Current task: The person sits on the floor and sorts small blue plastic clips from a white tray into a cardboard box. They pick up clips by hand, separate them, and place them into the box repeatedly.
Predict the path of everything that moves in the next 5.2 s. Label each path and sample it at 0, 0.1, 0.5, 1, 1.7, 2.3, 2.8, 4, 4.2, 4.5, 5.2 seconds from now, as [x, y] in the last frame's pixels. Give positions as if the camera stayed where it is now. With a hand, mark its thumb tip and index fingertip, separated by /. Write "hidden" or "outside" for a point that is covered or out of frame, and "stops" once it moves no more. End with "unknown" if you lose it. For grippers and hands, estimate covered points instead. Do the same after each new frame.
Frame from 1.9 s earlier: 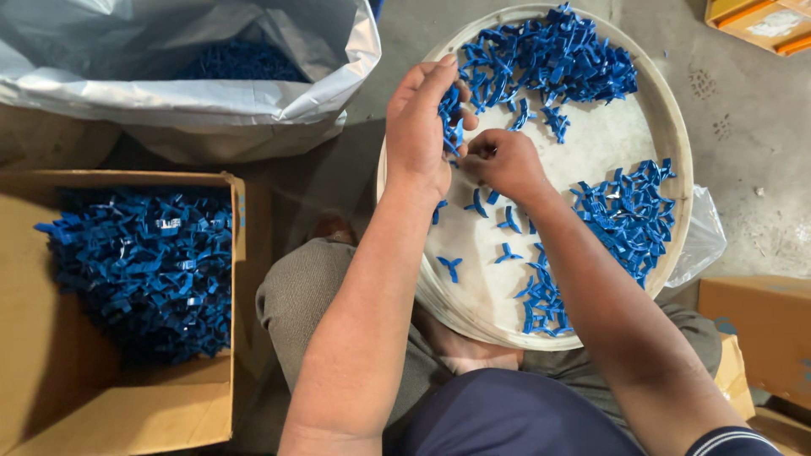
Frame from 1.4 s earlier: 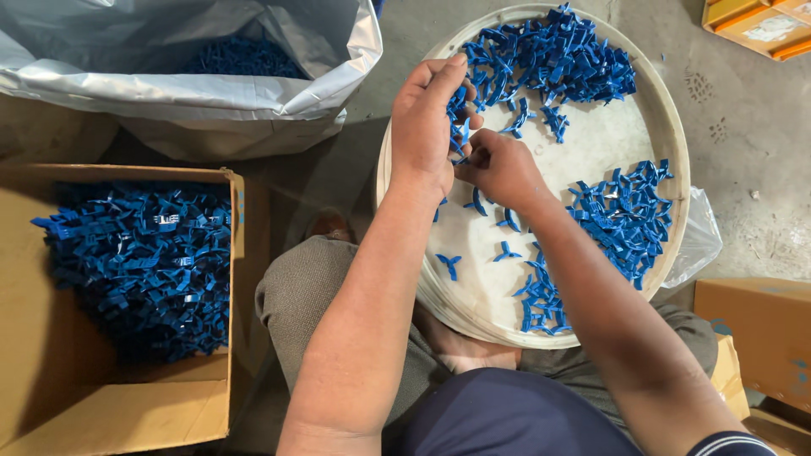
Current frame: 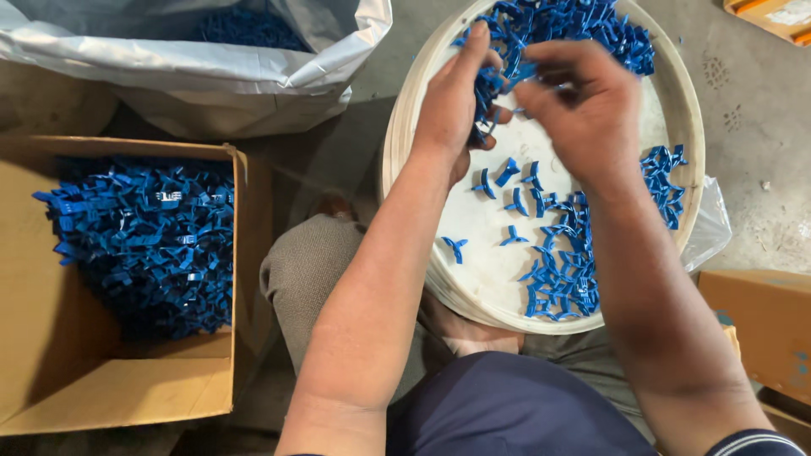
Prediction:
handful of blue plastic clips: [487, 99] [489, 97] outside hidden hidden hidden hidden hidden hidden hidden hidden
left hand: [474, 32]/[496, 65] [474, 31]/[498, 63] outside outside [530, 168]/[519, 133] [575, 237]/[563, 197] [612, 142]/[637, 114] [519, 186]/[514, 184] [506, 194]/[518, 193] [496, 168]/[487, 158] [503, 158]/[500, 140]
right hand: [525, 98]/[535, 67] [522, 107]/[535, 68] [547, 172]/[547, 158] [438, 189]/[436, 160] [562, 257]/[563, 240] [645, 213]/[650, 205] [660, 216]/[664, 208] [646, 213]/[641, 208] [653, 208]/[653, 204] [559, 185]/[569, 164] [496, 177]/[497, 175]

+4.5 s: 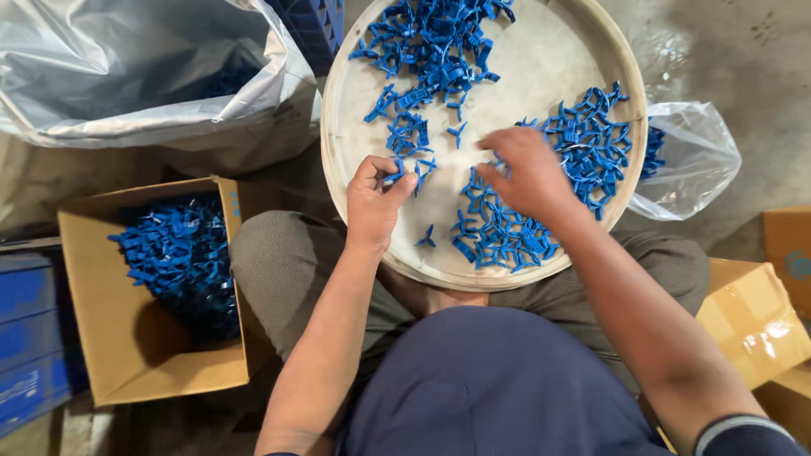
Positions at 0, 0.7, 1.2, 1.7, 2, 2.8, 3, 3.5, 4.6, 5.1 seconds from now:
small bunch of blue plastic clips: [394, 174] [393, 167] [414, 160] [436, 152] [429, 173] [407, 165] [403, 173] [333, 161] [428, 172] [376, 153]
left hand: [411, 174]/[397, 168] [409, 165]/[403, 148] [444, 216]/[439, 204] [392, 149]/[401, 146] [414, 145]/[425, 171] [403, 145]/[412, 144] [380, 135]/[400, 144] [323, 124]/[319, 124] [433, 171]/[425, 176] [388, 143]/[394, 143]
right hand: [487, 168]/[490, 145] [420, 179]/[425, 175] [452, 155]/[448, 142] [428, 170]/[429, 163] [414, 186]/[414, 169] [483, 172]/[487, 147] [436, 161]/[422, 142] [409, 220]/[403, 202] [449, 202]/[458, 192] [463, 195]/[473, 188]

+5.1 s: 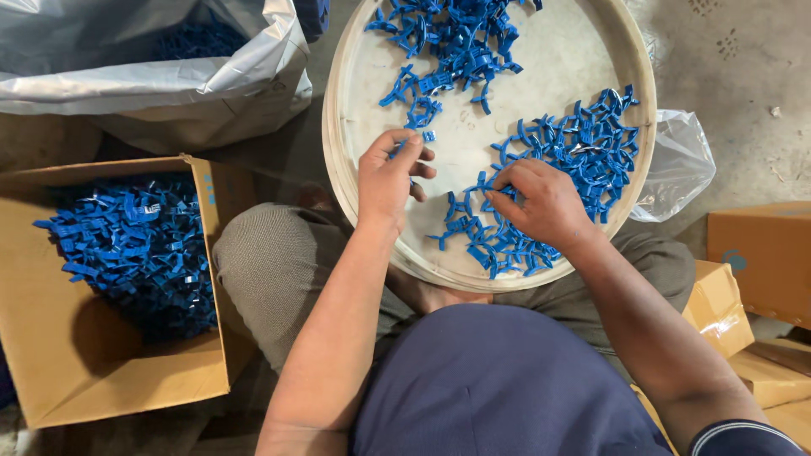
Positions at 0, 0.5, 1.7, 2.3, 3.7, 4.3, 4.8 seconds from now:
small bunch of blue plastic clips: [399, 148] [373, 139] [386, 139] [403, 167] [442, 168] [424, 158] [441, 173]
left hand: [416, 138]/[420, 138] [390, 123]/[383, 115] [405, 127]/[399, 125] [400, 122]/[405, 130] [462, 157]/[461, 164] [434, 136]/[430, 129] [451, 150]/[452, 149]
right hand: [490, 198]/[501, 191] [437, 152]/[434, 112] [439, 155]/[465, 142] [439, 134]/[437, 119] [458, 178]/[462, 175] [477, 113]/[488, 82] [477, 173]/[473, 160]

